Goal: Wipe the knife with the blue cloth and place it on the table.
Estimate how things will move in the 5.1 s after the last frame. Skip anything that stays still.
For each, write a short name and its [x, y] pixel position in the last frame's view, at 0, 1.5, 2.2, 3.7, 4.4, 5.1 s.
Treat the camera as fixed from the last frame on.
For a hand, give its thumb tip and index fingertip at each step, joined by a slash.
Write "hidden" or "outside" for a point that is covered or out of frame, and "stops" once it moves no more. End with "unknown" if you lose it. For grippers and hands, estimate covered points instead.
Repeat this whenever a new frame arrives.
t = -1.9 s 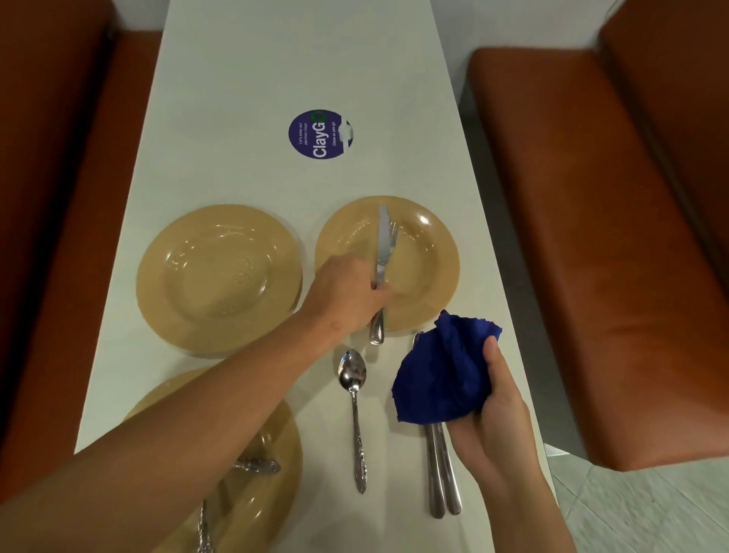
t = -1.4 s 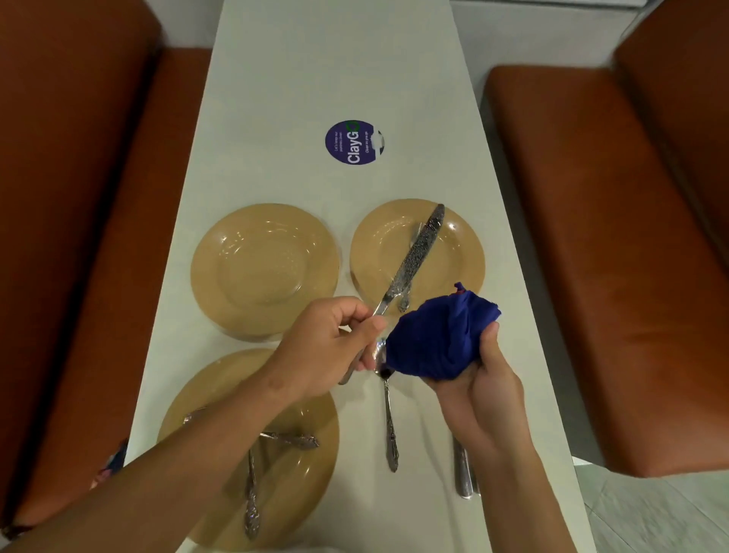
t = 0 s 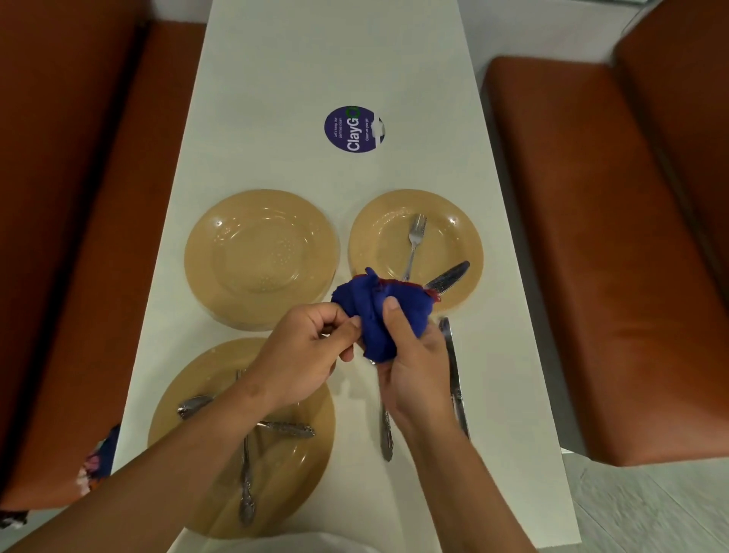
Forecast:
blue cloth: [382, 310] [360, 395] [343, 392] [358, 378] [429, 303] [435, 241]
silver table knife: [399, 303] [366, 318] [352, 316] [369, 324] [366, 314] [382, 328]
left hand: [355, 320]/[354, 345] [368, 255]/[373, 271] [354, 249]/[358, 270] [370, 322]/[388, 333] [364, 332]/[375, 318] [370, 341]/[376, 336]
right hand: [387, 301]/[375, 295] [358, 370]/[350, 382] [340, 368]/[333, 381] [356, 351]/[347, 356] [438, 299]/[421, 278] [443, 233]/[431, 229]

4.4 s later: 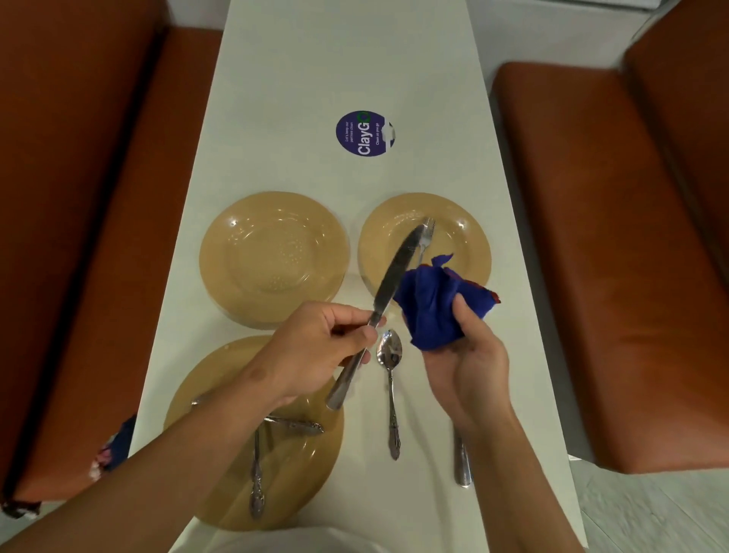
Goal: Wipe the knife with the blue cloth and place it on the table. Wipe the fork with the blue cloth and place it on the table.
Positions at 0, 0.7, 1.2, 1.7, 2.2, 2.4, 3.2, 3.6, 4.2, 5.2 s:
blue cloth: [439, 303] [445, 244] [486, 378] [500, 465] [515, 461] [507, 456] [496, 439] [495, 440] [509, 413] [476, 296]
silver table knife: [377, 314] [392, 327] [406, 344] [478, 392] [482, 403] [481, 401] [473, 395] [473, 394] [473, 410] [473, 410]
ornate silver fork: [423, 251] [423, 251] [423, 251] [423, 251] [423, 251] [423, 251] [423, 251] [423, 251] [423, 251] [408, 251]
left hand: [374, 331]/[385, 318] [380, 339]/[387, 335] [401, 356]/[405, 353] [471, 401]/[470, 393] [465, 444]/[462, 406] [463, 446]/[465, 411] [456, 437]/[460, 406] [457, 439]/[459, 404] [462, 377]/[455, 355] [407, 255]/[409, 263]
right hand: [447, 299]/[431, 279] [452, 235]/[440, 232] [480, 364]/[472, 362] [476, 428]/[475, 447] [494, 431]/[489, 435] [487, 428]/[483, 432] [481, 422]/[479, 420] [480, 422]/[477, 415] [519, 363]/[503, 389] [493, 275]/[462, 276]

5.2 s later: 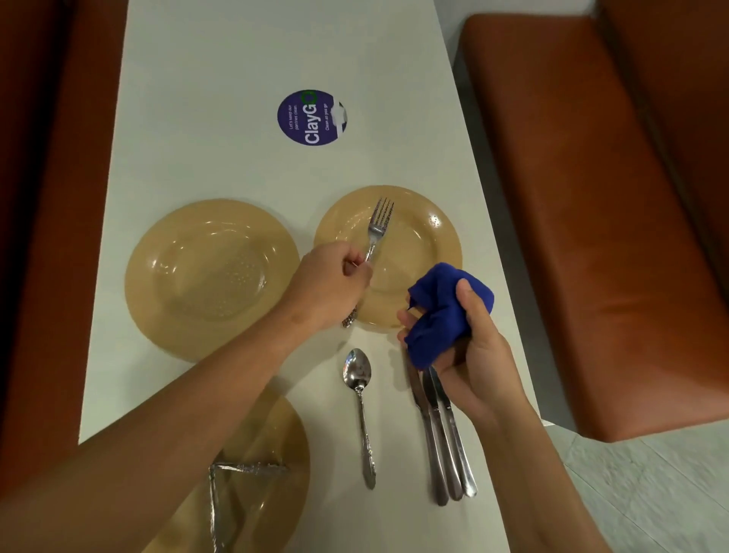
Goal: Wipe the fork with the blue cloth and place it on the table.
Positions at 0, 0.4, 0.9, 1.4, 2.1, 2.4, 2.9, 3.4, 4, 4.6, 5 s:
blue cloth: [444, 310] [396, 317] [379, 279] [346, 378] [351, 335] [312, 375] [308, 419] [290, 465] [289, 477] [367, 393] [330, 367]
ornate silver fork: [368, 259] [335, 339] [323, 381] [318, 376] [323, 377] [320, 363] [314, 413] [297, 380] [291, 365] [296, 360] [327, 386]
left hand: [366, 265]/[369, 274] [332, 346]/[335, 348] [310, 399]/[322, 404] [305, 395]/[319, 394] [310, 394]/[316, 407] [304, 390]/[316, 393] [295, 347]/[299, 353] [279, 316]/[285, 333] [278, 313]/[287, 327] [300, 373]/[310, 390] [324, 401]/[333, 416]
right hand: [460, 288]/[428, 285] [373, 334]/[377, 317] [378, 312]/[386, 308] [391, 333]/[322, 325] [352, 299]/[338, 319] [328, 334]/[302, 330] [301, 365]/[291, 397] [288, 426]/[290, 470] [286, 438]/[272, 474] [379, 342]/[356, 347] [328, 335]/[314, 337]

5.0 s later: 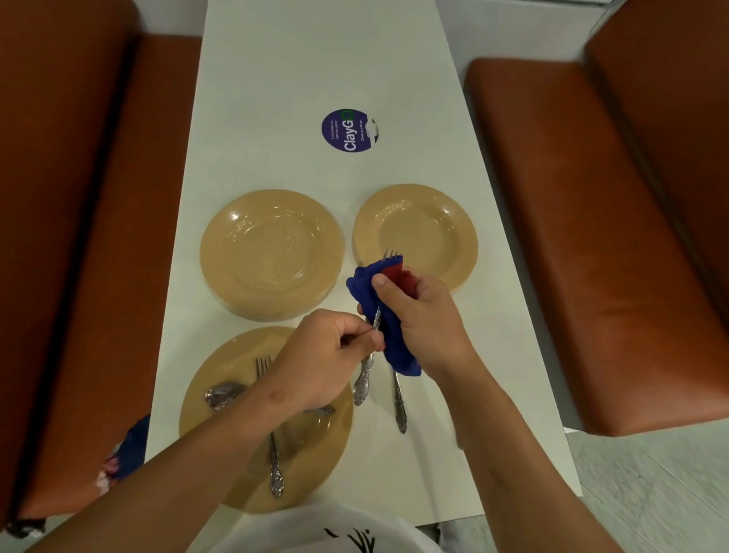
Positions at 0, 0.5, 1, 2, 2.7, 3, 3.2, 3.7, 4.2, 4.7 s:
blue cloth: [382, 304] [446, 288] [483, 422] [526, 387] [559, 422] [497, 411] [436, 418] [349, 423] [344, 382] [346, 283]
ornate silver fork: [376, 325] [389, 333] [442, 334] [494, 356] stops
ornate silver fork: [271, 433] [271, 433] [271, 433] [271, 433] [271, 433] [271, 433] [271, 433] [252, 447] [231, 415] [213, 390]
left hand: [376, 331]/[384, 344] [397, 341]/[396, 353] [450, 341]/[437, 353] [503, 366]/[499, 352] [470, 361]/[468, 346] [384, 386]/[384, 377] [325, 402]/[325, 402] [271, 430]/[247, 458] [273, 383]/[278, 395] [273, 346]/[291, 364]
right hand: [381, 278]/[369, 282] [454, 272]/[438, 254] [453, 368]/[448, 395] [505, 381]/[507, 393] [531, 378]/[527, 365] [511, 365]/[487, 358] [456, 365]/[422, 370] [345, 389]/[336, 379] [335, 371]/[332, 359] [339, 303]/[349, 292]

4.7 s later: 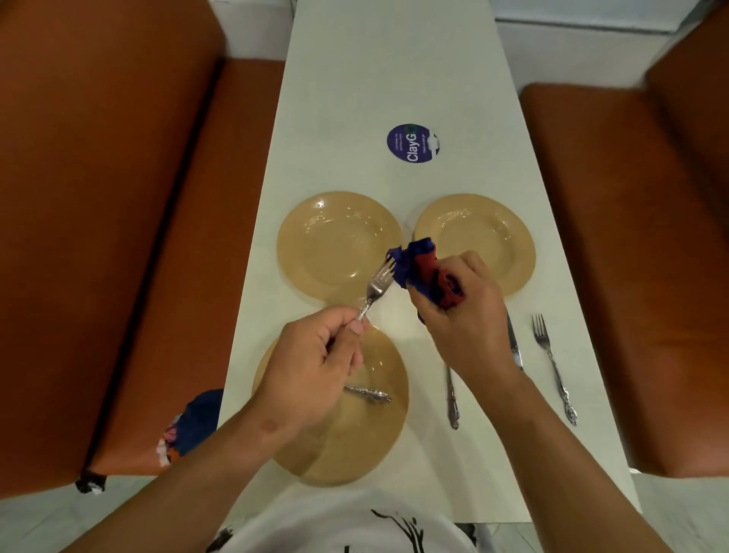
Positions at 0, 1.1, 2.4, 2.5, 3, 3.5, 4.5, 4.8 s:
blue cloth: [421, 271] [412, 318] [413, 319] [418, 326] [387, 370] [385, 358] [441, 310] [517, 308]
ornate silver fork: [360, 318] [387, 325] [410, 319] [422, 324] [405, 298] [401, 297] [433, 328] [466, 352]
left hand: [355, 321]/[372, 338] [377, 333]/[393, 345] [401, 323]/[403, 349] [392, 296]/[386, 317] [409, 231]/[416, 239] [401, 231]/[409, 243] [432, 332]/[431, 360] [465, 350]/[461, 374]
right hand: [413, 290]/[424, 280] [448, 272]/[394, 272] [420, 280]/[400, 304] [422, 283]/[402, 307] [390, 343]/[384, 373] [389, 329]/[379, 358] [438, 280]/[425, 286] [520, 276]/[505, 288]

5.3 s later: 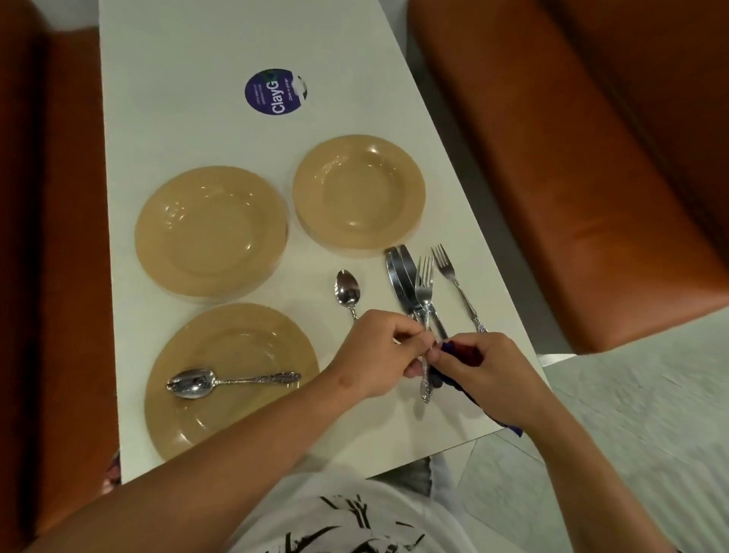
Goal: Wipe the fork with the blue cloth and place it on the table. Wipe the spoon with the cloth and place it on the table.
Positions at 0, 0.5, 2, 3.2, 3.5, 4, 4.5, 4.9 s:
blue cloth: [458, 371] [485, 320] [533, 314] [274, 369] [275, 375] [232, 384] [275, 400] [309, 284]
ornate silver fork: [426, 328] [461, 291] [466, 287] stops
ornate silver spoon: [233, 382] [233, 382] [233, 382] [221, 386] [232, 380] [235, 377] [245, 329] [294, 311]
left hand: [427, 335]/[431, 350] [461, 314]/[454, 303] [472, 308]/[458, 283] [244, 405]/[246, 396] [202, 417]/[203, 421] [206, 399]/[211, 400] [210, 344]/[223, 361] [256, 334]/[266, 349]
right hand: [429, 348]/[440, 377] [471, 308]/[467, 322] [496, 266]/[501, 290] [251, 380]/[276, 388] [218, 380]/[236, 384] [224, 391]/[246, 402] [247, 379]/[250, 368] [323, 239]/[301, 246]

